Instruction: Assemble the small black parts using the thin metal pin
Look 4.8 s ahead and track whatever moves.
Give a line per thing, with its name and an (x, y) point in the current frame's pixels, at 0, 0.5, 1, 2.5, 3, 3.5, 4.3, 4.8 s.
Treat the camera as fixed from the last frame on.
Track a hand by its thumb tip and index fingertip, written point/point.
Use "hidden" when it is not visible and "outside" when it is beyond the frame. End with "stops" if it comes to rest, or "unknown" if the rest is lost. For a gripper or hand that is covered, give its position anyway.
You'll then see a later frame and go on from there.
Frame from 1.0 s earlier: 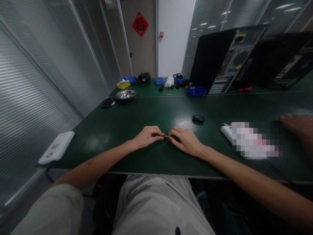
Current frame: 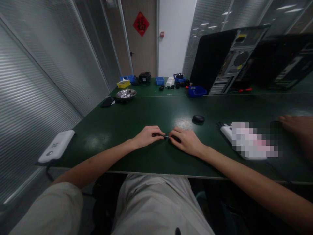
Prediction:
thin metal pin tool with dark handle: (172, 137) (170, 137) (173, 134) (176, 123) (176, 123) (176, 123) (175, 124) (172, 122)
small black plastic casing: (157, 135) (157, 134) (159, 136) (105, 112) (105, 111) (105, 112) (159, 122) (159, 122)
left hand: (164, 139)/(166, 136) (164, 138)/(166, 136) (163, 139)/(169, 134) (107, 114)/(106, 112) (106, 113)/(106, 112) (106, 113)/(106, 113) (162, 124)/(165, 120) (163, 122)/(166, 120)
right hand: (171, 138)/(170, 138) (168, 137)/(167, 136) (170, 135)/(170, 134) (173, 123)/(173, 123) (173, 123)/(173, 123) (173, 123)/(173, 123) (171, 123)/(171, 125) (171, 121)/(170, 123)

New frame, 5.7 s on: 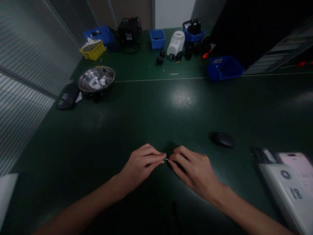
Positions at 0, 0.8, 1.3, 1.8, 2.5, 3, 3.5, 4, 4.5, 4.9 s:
thin metal pin tool with dark handle: (175, 163) (178, 159) (183, 154) stops
small black plastic casing: (156, 161) (156, 162) (157, 164) (114, 144) (71, 124) (68, 124) (66, 125) stops
left hand: (162, 162)/(170, 156) (163, 162)/(171, 151) (162, 164)/(167, 159) (156, 152)/(164, 148) (74, 125)/(72, 122) unknown
right hand: (173, 163)/(172, 163) (176, 158)/(174, 158) (182, 154)/(179, 153) (184, 154)/(180, 153) stops

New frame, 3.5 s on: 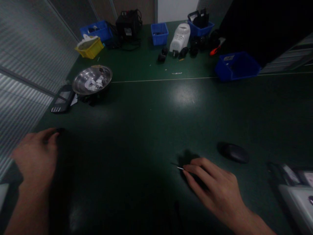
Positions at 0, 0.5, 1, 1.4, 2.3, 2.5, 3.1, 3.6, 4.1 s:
thin metal pin tool with dark handle: (189, 172) (189, 172) (189, 172) (189, 173) (188, 173) (189, 173) (190, 176) (188, 176) (182, 175)
small black plastic casing: (58, 132) (58, 132) (57, 133) (57, 133) (58, 132) (56, 133) (162, 168) (164, 170) (166, 170)
left hand: (59, 134)/(56, 130) (59, 134)/(54, 132) (59, 133)/(57, 130) (59, 133)/(54, 130) (60, 134)/(55, 131) (59, 133)/(55, 131) (169, 172)/(175, 169) stops
right hand: (191, 173)/(185, 170) (190, 173)/(185, 170) (191, 173)/(185, 170) (190, 174)/(185, 171) (190, 174)/(185, 170) (190, 174)/(185, 171) (190, 177)/(184, 174) (189, 176)/(182, 173) (182, 176)/(177, 173)

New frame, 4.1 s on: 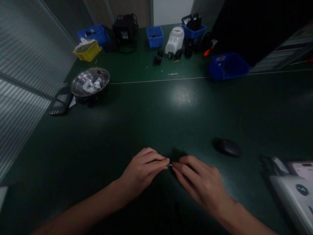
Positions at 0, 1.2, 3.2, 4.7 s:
thin metal pin tool with dark handle: (179, 170) (187, 168) (187, 166) (187, 165)
small black plastic casing: (163, 166) (163, 172) hidden hidden
tiny green circuit board: (169, 165) (169, 159) hidden hidden
left hand: (164, 168)/(172, 163) (165, 177)/(173, 167) unknown
right hand: (179, 170)/(174, 169) (188, 169)/(184, 168) (188, 167)/(183, 164) (189, 167)/(184, 165)

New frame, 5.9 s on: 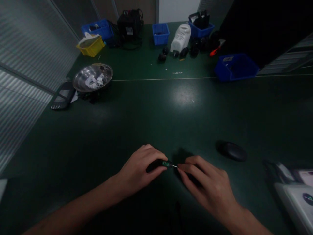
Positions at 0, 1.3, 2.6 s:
left hand: (166, 169)/(169, 162) (166, 168)/(172, 163) (164, 172)/(176, 157)

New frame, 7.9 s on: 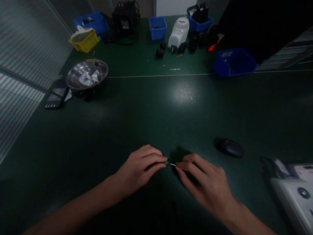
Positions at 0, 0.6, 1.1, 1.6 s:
small black plastic casing: (160, 163) (161, 164) (161, 163) (160, 171)
left hand: (164, 167)/(170, 162) (164, 168)/(172, 163) (163, 169)/(175, 163) (166, 170)/(177, 157)

